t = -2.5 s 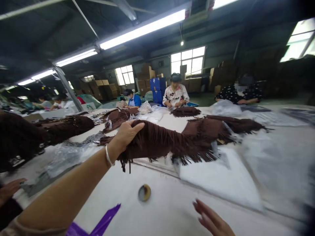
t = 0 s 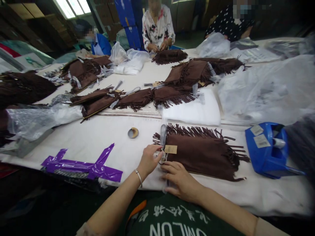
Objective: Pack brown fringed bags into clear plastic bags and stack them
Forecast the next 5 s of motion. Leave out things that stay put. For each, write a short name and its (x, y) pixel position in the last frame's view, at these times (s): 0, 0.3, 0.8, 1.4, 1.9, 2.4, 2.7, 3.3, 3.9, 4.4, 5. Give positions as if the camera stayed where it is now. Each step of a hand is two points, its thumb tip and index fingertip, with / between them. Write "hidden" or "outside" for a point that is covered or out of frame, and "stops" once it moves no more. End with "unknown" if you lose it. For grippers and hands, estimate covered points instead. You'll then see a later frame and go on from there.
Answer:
left hand: (163, 153)/(164, 148) (173, 151)/(175, 147) (149, 169)/(152, 165) (146, 166)/(147, 162) (148, 161)/(148, 156) (187, 167)/(187, 155) (154, 163)/(158, 170) (171, 153)/(173, 153) (174, 152)/(175, 142) (204, 178)/(217, 166) (213, 175)/(232, 172)
right hand: (169, 188)/(164, 178) (182, 183)/(176, 184) (160, 142)/(165, 131) (173, 178)/(166, 182) (177, 182)/(165, 179) (198, 187)/(188, 181) (186, 177)/(173, 163) (188, 167)/(175, 157) (180, 188)/(170, 174) (256, 195)/(236, 190) (251, 167)/(228, 157)

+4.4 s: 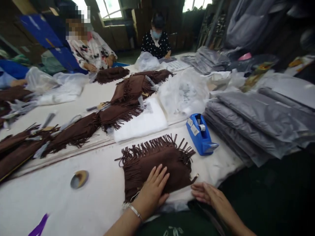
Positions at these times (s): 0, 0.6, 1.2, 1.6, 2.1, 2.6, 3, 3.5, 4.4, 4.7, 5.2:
brown fringed bag with tag: (157, 169) (156, 167) (158, 169) (153, 175) (158, 175) (156, 172) (154, 171) (156, 172) (152, 169) stops
left hand: (165, 193)/(171, 175) (169, 188)/(179, 176) (168, 193)/(177, 184) (108, 181)/(110, 178) (118, 159)/(127, 168) (133, 141)/(140, 150) (137, 161)/(145, 150) (148, 196)/(154, 179) (105, 194)/(109, 185) (79, 187)/(82, 180) (79, 180)/(80, 183)
right hand: (204, 183)/(193, 185) (192, 161)/(176, 160) (196, 150)/(181, 146) (165, 178)/(160, 162) (178, 144)/(172, 151) (154, 135)/(149, 144) (152, 144)/(148, 148) (177, 151)/(169, 152) (163, 179)/(158, 175) (180, 143)/(175, 137) (162, 163)/(156, 153)

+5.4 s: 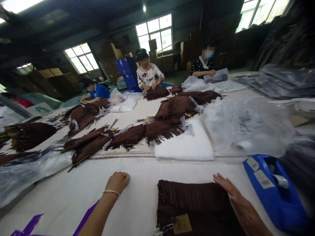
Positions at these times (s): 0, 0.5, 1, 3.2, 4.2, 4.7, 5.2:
brown fringed bag with tag: (196, 208) (196, 208) (196, 208) (196, 208) (196, 208) (196, 208) (200, 232)
clear plastic bag with printed text: hidden (183, 139) (186, 140) (196, 155) (189, 179) (196, 210) (198, 225)
left hand: (129, 174)/(129, 178) (174, 153)/(174, 155) (174, 147)/(171, 150) (174, 164)/(174, 164) (157, 201)/(161, 208) outside outside
right hand: (229, 196)/(218, 181) (245, 185)/(235, 177) (213, 171)/(206, 170) (227, 189)/(218, 184) (238, 213)/(231, 205) unknown

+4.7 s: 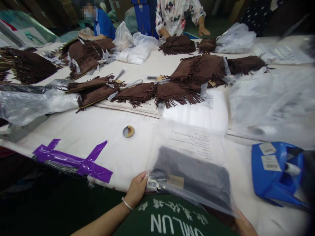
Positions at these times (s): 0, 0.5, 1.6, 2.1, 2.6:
brown fringed bag with tag: (192, 180) (192, 183) (182, 153) (187, 157) (182, 152)
clear plastic bag with printed text: (191, 167) (191, 177) (184, 155) (185, 167) (182, 160)
left hand: (150, 175)/(154, 175) (146, 184)/(149, 181) (210, 177)/(208, 177) (164, 176)/(175, 170) (139, 164)/(151, 155)

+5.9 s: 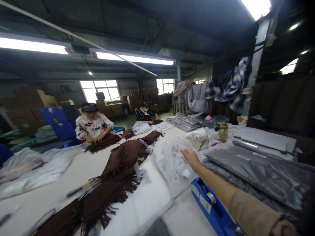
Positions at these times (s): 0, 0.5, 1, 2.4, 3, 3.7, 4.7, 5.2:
brown fringed bag with tag: (157, 229) (157, 229) outside outside outside outside outside outside
small white translucent packet: (181, 153) hidden outside hidden hidden outside outside outside
strip of clear tape: hidden hidden hidden hidden hidden hidden (240, 233) (236, 218)

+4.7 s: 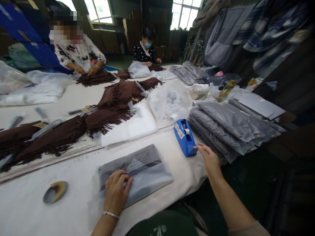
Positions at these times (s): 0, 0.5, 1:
brown fringed bag with tag: (134, 177) (133, 177) (125, 178)
small white translucent packet: (136, 170) (135, 171) (111, 175)
strip of clear tape: (195, 146) (197, 140) hidden
right hand: (199, 147)/(196, 147) (199, 145)/(201, 137) unknown

